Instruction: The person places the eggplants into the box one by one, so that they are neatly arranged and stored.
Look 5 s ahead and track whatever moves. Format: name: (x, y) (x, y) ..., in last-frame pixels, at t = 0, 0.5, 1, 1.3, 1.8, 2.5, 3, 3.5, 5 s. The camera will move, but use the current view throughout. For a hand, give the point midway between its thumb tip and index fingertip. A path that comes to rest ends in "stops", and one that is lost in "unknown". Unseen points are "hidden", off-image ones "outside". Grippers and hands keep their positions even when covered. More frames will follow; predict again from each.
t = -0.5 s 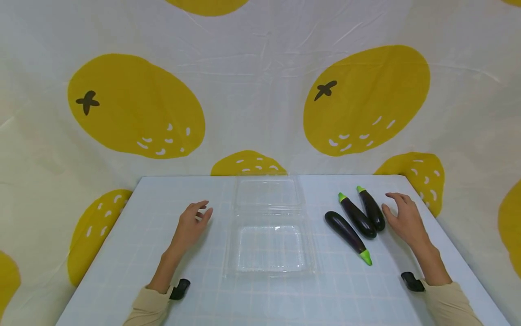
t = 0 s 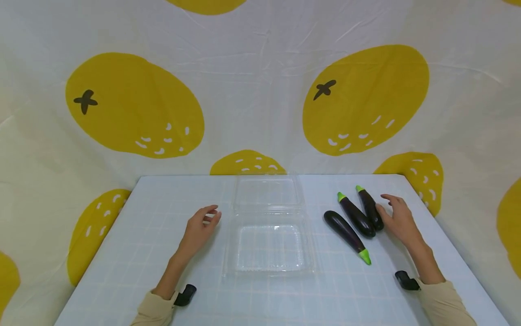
dark purple eggplant with green stem: (370, 207) (370, 207) (370, 207) (370, 207) (371, 203) (366, 200) (352, 203) (338, 203) (290, 219)
left hand: (216, 212) (226, 216) stops
right hand: (382, 202) (376, 203) (372, 206) (373, 207) (374, 203) (370, 202) (356, 205) (343, 209) (293, 226)

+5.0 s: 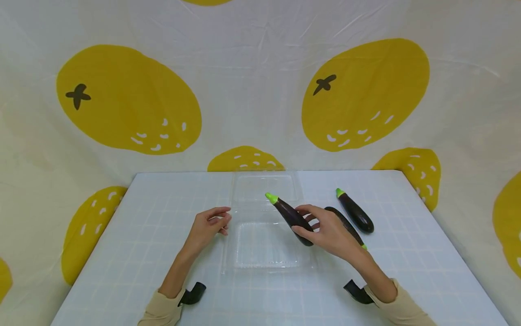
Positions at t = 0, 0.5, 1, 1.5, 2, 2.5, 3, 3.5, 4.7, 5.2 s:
dark purple eggplant with green stem: (290, 216) (279, 227) (273, 240) (268, 248) (267, 255) (269, 258) stops
right hand: (293, 223) (281, 232) (275, 243) (272, 253) (271, 258) (271, 260) (279, 251) (292, 241) (327, 218) (341, 210)

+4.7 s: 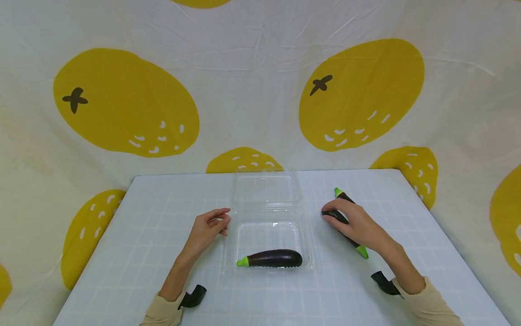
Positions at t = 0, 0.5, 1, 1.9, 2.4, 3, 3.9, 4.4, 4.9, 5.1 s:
dark purple eggplant with green stem: (348, 203) (348, 203) (348, 203) (348, 203) (353, 210) (353, 209) (350, 205) (343, 202) (332, 199) (328, 201)
right hand: (325, 218) (339, 210) (346, 206) (354, 211) (355, 211) (356, 213) (356, 208) (350, 207) (340, 206) (334, 207)

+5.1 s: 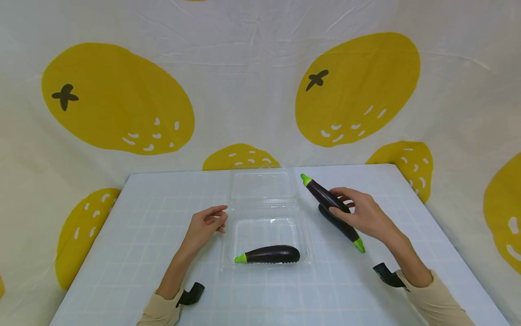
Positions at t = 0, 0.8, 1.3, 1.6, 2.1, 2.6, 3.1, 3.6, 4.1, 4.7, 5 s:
dark purple eggplant with green stem: (325, 197) (301, 204) (288, 208) (280, 212) (270, 222) (264, 232) (265, 236) stops
right hand: (331, 203) (308, 211) (294, 214) (287, 217) (276, 226) (271, 235) (272, 237) (274, 239) (280, 232) (298, 224) (306, 223)

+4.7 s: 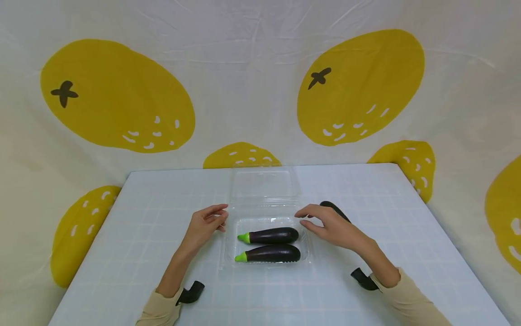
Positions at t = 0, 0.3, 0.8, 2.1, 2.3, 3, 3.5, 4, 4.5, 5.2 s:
dark purple eggplant with green stem: (344, 220) (344, 220) (344, 220) (338, 225) (338, 226) (336, 227) (337, 226) (334, 222) (330, 216) (324, 213)
right hand: (299, 223) (307, 223) (322, 221) (339, 223) (339, 223) (338, 224) (341, 225) (339, 224) (334, 222) (330, 222)

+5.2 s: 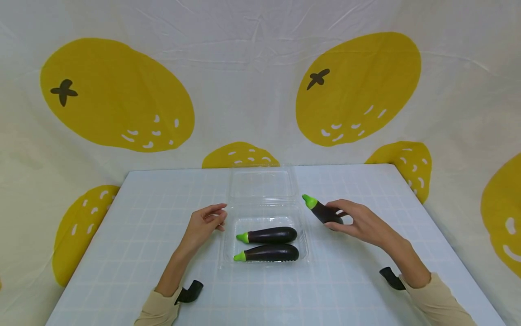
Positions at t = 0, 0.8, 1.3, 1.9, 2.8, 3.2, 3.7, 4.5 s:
dark purple eggplant with green stem: (322, 212) (311, 211) (299, 208) (283, 205) (271, 212) (269, 214) (267, 218) (267, 221)
right hand: (328, 221) (315, 220) (305, 217) (289, 213) (274, 217) (272, 219) (271, 222) (280, 219)

